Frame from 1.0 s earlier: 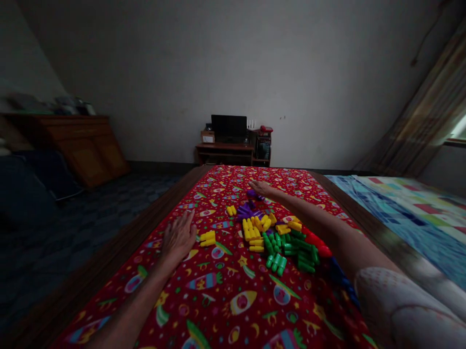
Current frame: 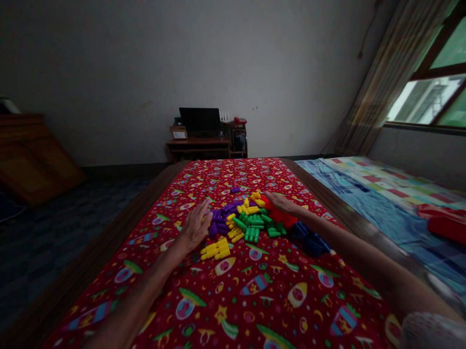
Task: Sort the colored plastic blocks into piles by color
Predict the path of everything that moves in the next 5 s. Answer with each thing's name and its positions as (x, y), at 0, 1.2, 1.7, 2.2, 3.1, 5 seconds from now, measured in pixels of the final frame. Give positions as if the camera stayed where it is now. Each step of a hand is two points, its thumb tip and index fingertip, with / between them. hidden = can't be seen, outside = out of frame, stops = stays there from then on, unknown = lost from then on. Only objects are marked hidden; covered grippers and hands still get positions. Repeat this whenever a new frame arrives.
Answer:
pile of multicolored plastic blocks: (253, 223) (223, 215) (211, 221) (204, 224) (196, 224) (200, 224)
left hand: (210, 213)/(210, 200) (233, 230)/(235, 216) (246, 251)/(252, 233) (221, 221)/(223, 217) (200, 232)/(203, 212) (213, 187)/(213, 191)

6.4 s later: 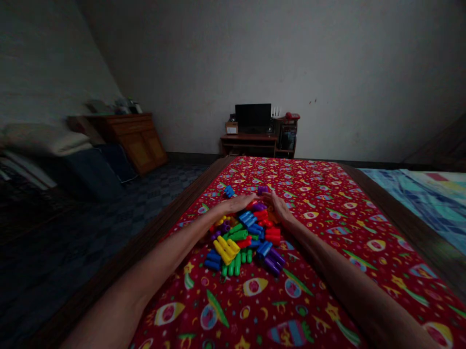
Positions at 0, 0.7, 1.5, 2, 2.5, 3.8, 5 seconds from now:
pile of multicolored plastic blocks: (243, 235) (244, 225) (252, 230) (258, 233) (267, 240) (286, 247) (288, 247)
right hand: (272, 189)/(259, 194) (256, 202)/(243, 203) (320, 207)/(315, 205) (326, 209)/(319, 208) (327, 207)/(319, 204) (310, 220)/(306, 219) (314, 205)/(309, 211)

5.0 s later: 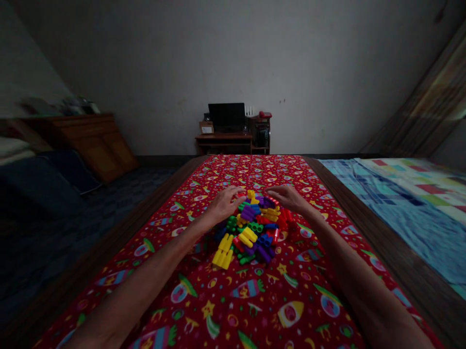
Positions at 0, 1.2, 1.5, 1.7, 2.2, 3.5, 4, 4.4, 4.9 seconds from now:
pile of multicolored plastic blocks: (250, 229) (251, 217) (249, 206) (249, 210) (246, 214) (243, 218) (242, 222) (239, 207) (240, 218)
left hand: (240, 195)/(242, 193) (284, 270)/(295, 256) (267, 224)/(273, 220) (253, 219)/(259, 204) (245, 231)/(243, 204) (236, 175)/(245, 180) (240, 199)/(249, 191) (256, 246)/(267, 241) (206, 191)/(211, 184)
right hand: (269, 191)/(268, 198) (274, 182)/(267, 192) (278, 189)/(273, 201) (276, 190)/(266, 195) (263, 188)/(255, 189) (258, 181)/(252, 184) (267, 198)/(259, 193) (269, 204)/(260, 197) (275, 199)/(276, 208)

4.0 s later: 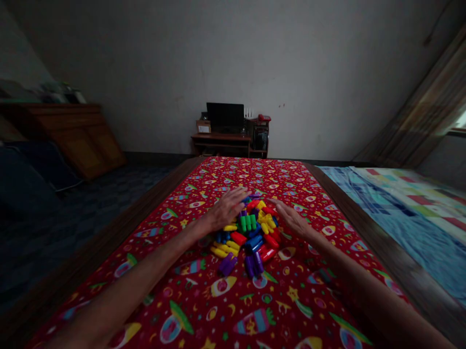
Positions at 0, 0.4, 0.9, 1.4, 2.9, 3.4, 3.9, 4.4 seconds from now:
pile of multicolored plastic blocks: (246, 235) (243, 218) (243, 230) stops
yellow plastic block: hidden hidden hidden (259, 205) (317, 193) stops
yellow plastic block: hidden hidden hidden hidden (260, 203) (260, 203) (276, 200) (313, 199)
left hand: (246, 209)/(254, 200) (263, 264)/(274, 258) (205, 198)/(210, 190) (206, 209)/(211, 205) stops
right hand: (275, 208)/(264, 202) (277, 216)/(265, 206) (282, 210)/(281, 219) (279, 216)/(278, 223) (319, 195)/(319, 195) (272, 201)/(276, 210) (281, 201)/(283, 207) (320, 193)/(320, 192)

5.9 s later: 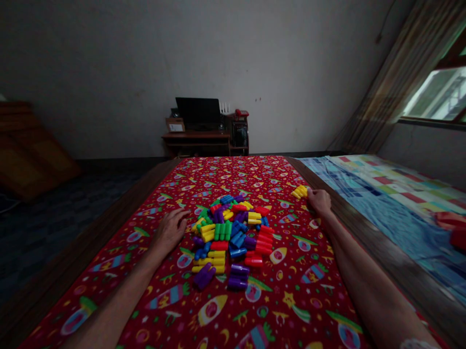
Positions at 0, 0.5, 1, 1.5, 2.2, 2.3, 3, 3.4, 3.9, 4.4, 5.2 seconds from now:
yellow plastic block: (254, 218) (253, 219) (292, 184) (293, 189) (293, 189) hidden hidden hidden hidden hidden hidden
yellow plastic block: (247, 206) (247, 206) (247, 206) (247, 206) (265, 185) (276, 181) (282, 183) stops
yellow plastic block: (228, 214) (228, 214) (228, 214) (228, 214) (228, 214) (228, 214) (228, 214) (226, 215) (287, 178) (295, 189) hidden
yellow plastic block: hidden hidden hidden hidden hidden hidden (195, 226) (195, 226) (195, 226) (196, 229) (200, 217)
left hand: (185, 219)/(190, 214) (185, 219)/(190, 215) (185, 219)/(191, 215) (185, 219)/(190, 214) (185, 219)/(190, 214) (185, 219)/(190, 214) (185, 219)/(189, 215) (185, 219)/(191, 215) (186, 215)/(193, 213) (199, 228)/(198, 227) (204, 223)/(206, 212)
right hand: (309, 189)/(308, 194) (252, 222)/(250, 216) (292, 187)/(292, 185) (258, 194)/(255, 191) (264, 190)/(260, 185) (276, 185)/(273, 181) (279, 179)/(274, 179) (229, 219)/(218, 213) (284, 181)/(287, 177) (297, 179)/(297, 180) (217, 241)/(214, 235)

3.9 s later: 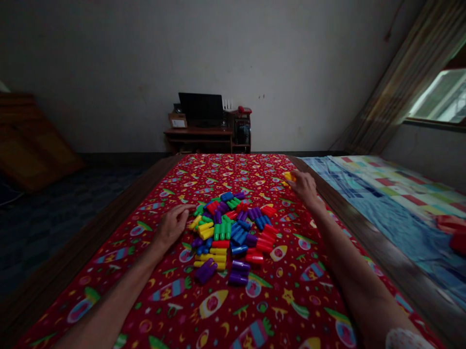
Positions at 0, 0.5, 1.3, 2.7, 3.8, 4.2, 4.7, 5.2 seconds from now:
yellow plastic block: (289, 176) (296, 188) hidden hidden hidden hidden hidden hidden
yellow plastic block: (195, 223) (197, 225) (202, 213) (302, 181) hidden hidden hidden hidden
yellow plastic block: hidden hidden (195, 225) (206, 213) (280, 170) (297, 183) (297, 183) hidden
yellow plastic block: hidden hidden hidden hidden (194, 226) (194, 219) (229, 213) (289, 183)
left hand: (188, 211)/(195, 208) (201, 224)/(199, 222) (206, 219)/(208, 209) (206, 217)/(207, 205) (201, 218)/(197, 216) (196, 222)/(195, 224) (225, 220)/(224, 222) (223, 236)/(228, 231)
right hand: (287, 180)/(289, 176) (300, 178)/(299, 179) (218, 237)/(215, 231) (307, 179)/(302, 175) (279, 177)/(280, 171) (298, 176)/(299, 177) (240, 212)/(234, 208) (293, 186)/(296, 186)

